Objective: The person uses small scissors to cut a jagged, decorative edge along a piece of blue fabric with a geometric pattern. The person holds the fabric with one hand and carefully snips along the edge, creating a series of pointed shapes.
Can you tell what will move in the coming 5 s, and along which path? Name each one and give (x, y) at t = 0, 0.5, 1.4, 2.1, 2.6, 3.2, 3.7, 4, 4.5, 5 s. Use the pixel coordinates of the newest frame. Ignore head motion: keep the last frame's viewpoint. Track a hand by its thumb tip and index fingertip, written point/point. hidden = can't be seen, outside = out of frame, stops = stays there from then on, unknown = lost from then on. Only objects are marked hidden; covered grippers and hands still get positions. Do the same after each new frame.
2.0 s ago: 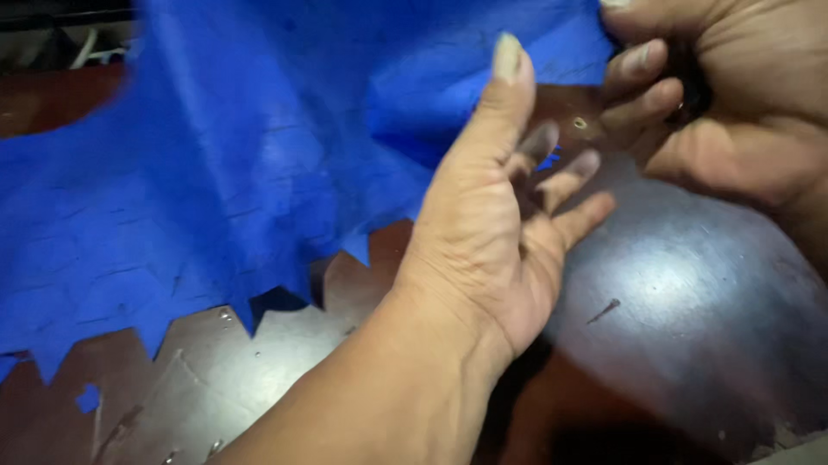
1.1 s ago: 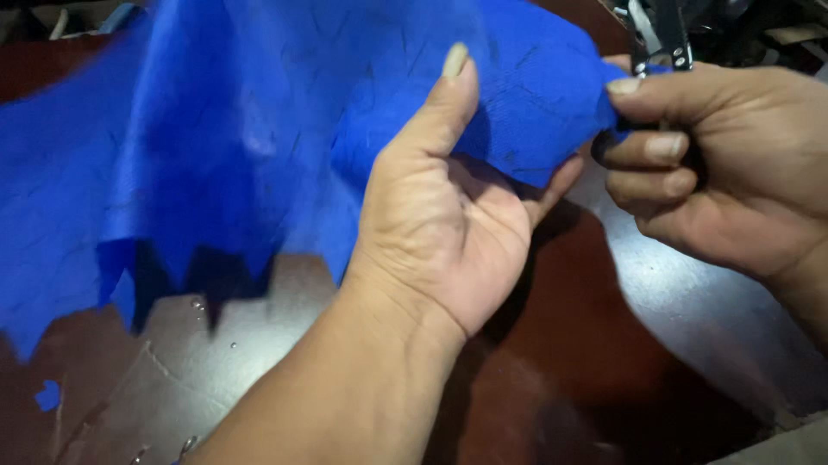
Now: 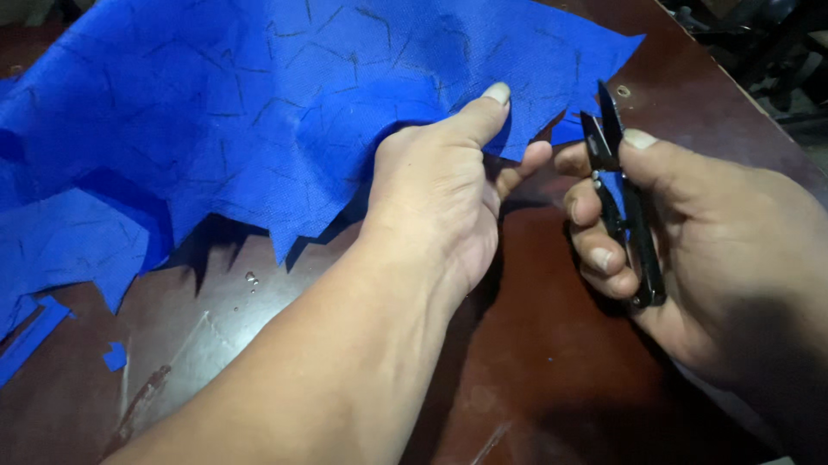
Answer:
blue patterned fabric: (259, 129) (259, 127) (263, 125) (266, 123) (261, 126) (261, 129) (256, 120) (254, 121) (255, 116) (228, 98)
small black scissors: (617, 196) (597, 173) (606, 169) (607, 166) (606, 148) (606, 143) (608, 134) (609, 134) (614, 139) (692, 185)
left hand: (506, 84)/(507, 98) (521, 63)/(522, 110) (538, 87)/(547, 125) (537, 84)/(540, 128) (535, 87)/(535, 129) (537, 86)/(531, 134) (538, 86)/(530, 134) (539, 86)/(528, 134) (540, 89)/(531, 128) (496, 119)/(499, 132)
right hand: (623, 129)/(565, 163) (594, 117)/(549, 147) (603, 120)/(578, 147) (604, 114)/(582, 143) (599, 99)/(597, 138) (605, 87)/(595, 127) (613, 81)/(602, 127) (608, 79)/(616, 117) (616, 85)/(607, 125) (689, 135)/(623, 163)

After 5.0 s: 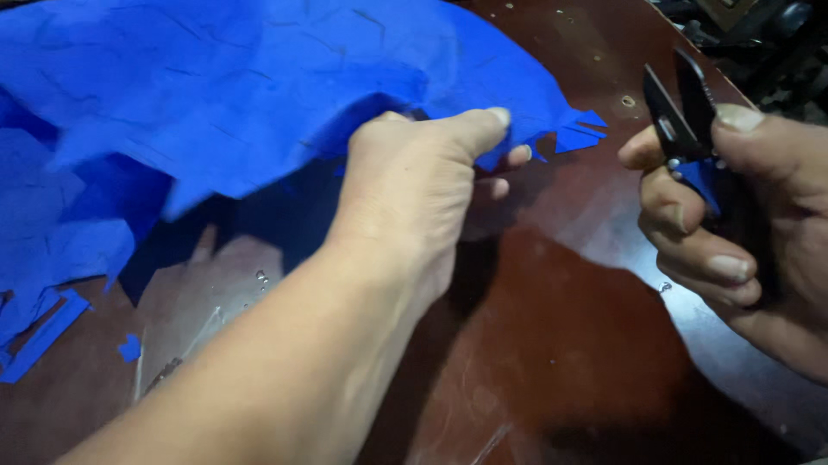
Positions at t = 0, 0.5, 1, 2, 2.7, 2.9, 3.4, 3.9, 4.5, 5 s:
blue patterned fabric: (246, 97) (182, 132) (204, 147) (204, 162) (200, 154) (211, 152) stops
small black scissors: (705, 181) (604, 200) (586, 214) (540, 193) (545, 199) (546, 202) (541, 198) (541, 198) (535, 187) (532, 182)
left hand: (504, 117)/(508, 131) (455, 119)/(441, 130) (444, 140)/(433, 123) (437, 116)/(424, 120) (409, 78)/(440, 109) (409, 93)/(428, 102) (423, 98)/(438, 105) (424, 102)/(430, 104) (427, 107)/(433, 106) (432, 106)/(441, 108)
right hand: (700, 130)/(633, 160) (598, 152)/(548, 181) (580, 162)/(520, 196) (518, 140)/(493, 174) (523, 147)/(503, 180) (525, 145)/(496, 178) (521, 139)/(529, 193) (517, 141)/(526, 188) (514, 136)/(522, 194) (508, 126)/(514, 178)

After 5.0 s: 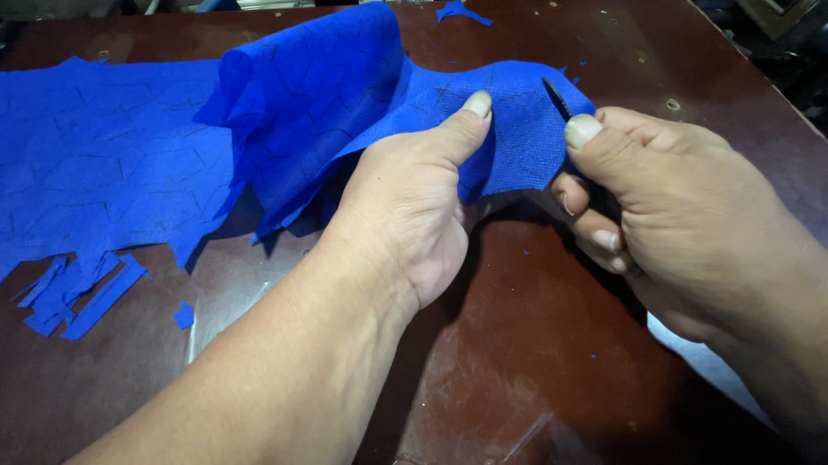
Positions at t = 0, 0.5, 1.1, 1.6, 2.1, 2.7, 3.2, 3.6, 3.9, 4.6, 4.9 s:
blue patterned fabric: (272, 136) (272, 137) (270, 135) (255, 142) stops
small black scissors: (587, 178) (591, 185) (639, 155) (608, 135) (611, 137) (591, 134) (586, 136) (578, 140) (573, 143) stops
left hand: (490, 98)/(497, 100) (487, 98)/(494, 103) (513, 143)/(489, 133) (493, 143)/(453, 131) (481, 137)/(450, 120) (492, 144)/(457, 127) (490, 142)/(452, 128) (497, 150)/(476, 137) (497, 152)/(475, 135) (502, 156)/(475, 150) (497, 151)/(475, 129)
right hand: (567, 121)/(569, 173) (577, 131)/(578, 181) (618, 112)/(574, 150) (584, 102)/(547, 154) (582, 109)/(550, 166) (562, 101)/(543, 164) (557, 112)/(546, 165) (541, 112)/(535, 170) (536, 117)/(549, 172) (523, 125)/(555, 176) (529, 116)/(560, 170)

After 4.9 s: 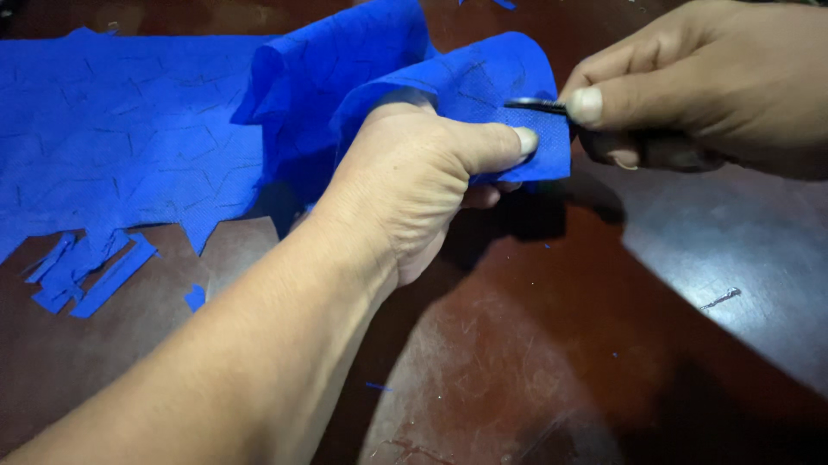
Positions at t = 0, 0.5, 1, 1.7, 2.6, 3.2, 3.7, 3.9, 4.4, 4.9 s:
blue patterned fabric: (274, 116) (287, 120) (303, 123) (316, 121) (310, 123) stops
small black scissors: (604, 132) (623, 89) (681, 63) (682, 193) (664, 201) (667, 206) (654, 202) (650, 196) stops
left hand: (531, 137)/(507, 113) (518, 73)/(520, 69) (548, 42)/(539, 93) (554, 80)/(545, 91) (553, 102)/(540, 104) (558, 108)/(544, 96) (559, 108)/(549, 90) (559, 109)/(549, 91) (563, 117)/(558, 94) (564, 120)/(554, 97)
right hand: (562, 101)/(592, 160) (575, 121)/(588, 91) (629, 102)/(640, 62) (671, 139)/(612, 175) (655, 146)/(601, 182) (661, 157)/(603, 190) (640, 150)/(593, 182) (638, 139)/(592, 174) (620, 133)/(577, 176) (626, 133)/(581, 177)

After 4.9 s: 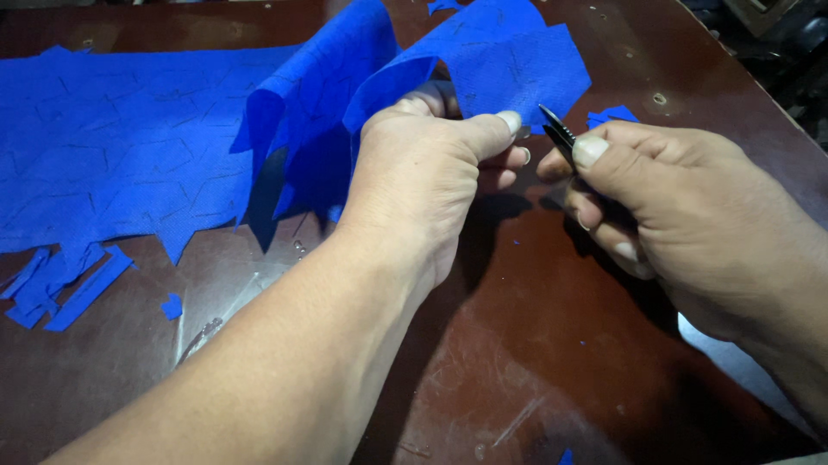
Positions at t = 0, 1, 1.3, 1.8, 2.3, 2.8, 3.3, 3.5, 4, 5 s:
blue patterned fabric: (274, 129) (272, 128) (268, 129) (272, 127) (261, 126) (229, 135) (215, 129) (211, 130) (219, 132) (295, 130)
small black scissors: (595, 189) (588, 189) (617, 191) (588, 193) (656, 113) (575, 129) (585, 113) (592, 117) (599, 128) hidden
left hand: (518, 122)/(508, 101) (520, 126)/(506, 100) (514, 129)/(501, 101) (526, 99)/(507, 96) (511, 117)/(503, 114) (459, 118)/(450, 111) (467, 134)/(444, 71) (464, 151)/(453, 84) (428, 170)/(442, 77) (479, 20)/(533, 53)
right hand: (574, 132)/(538, 176) (568, 135)/(524, 171) (613, 143)/(566, 172) (580, 138)/(541, 176) (640, 70)/(590, 100) (539, 95)/(559, 168) (558, 73)/(556, 136) (573, 76)/(563, 137) (584, 84)/(572, 137) unknown

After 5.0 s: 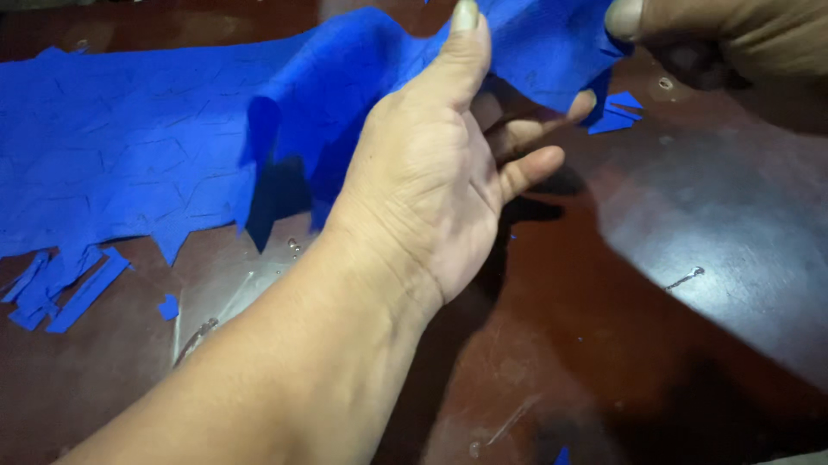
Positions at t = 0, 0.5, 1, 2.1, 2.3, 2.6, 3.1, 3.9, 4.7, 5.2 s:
blue patterned fabric: (285, 129) (298, 130) (299, 130) (306, 126) (309, 126) (311, 129) stops
small black scissors: hidden hidden (723, 104) (624, 172) (619, 167) (619, 160) (619, 162) (626, 156) stops
left hand: (471, 9)/(531, 41) (446, 42)/(541, 50) (444, 27)/(519, 31) outside/(521, 35) (458, 12)/(529, 59) (464, 26)/(536, 64) (466, 31)/(535, 74) (470, 35)/(532, 85) (478, 49)/(541, 105) (482, 57)/(537, 116)

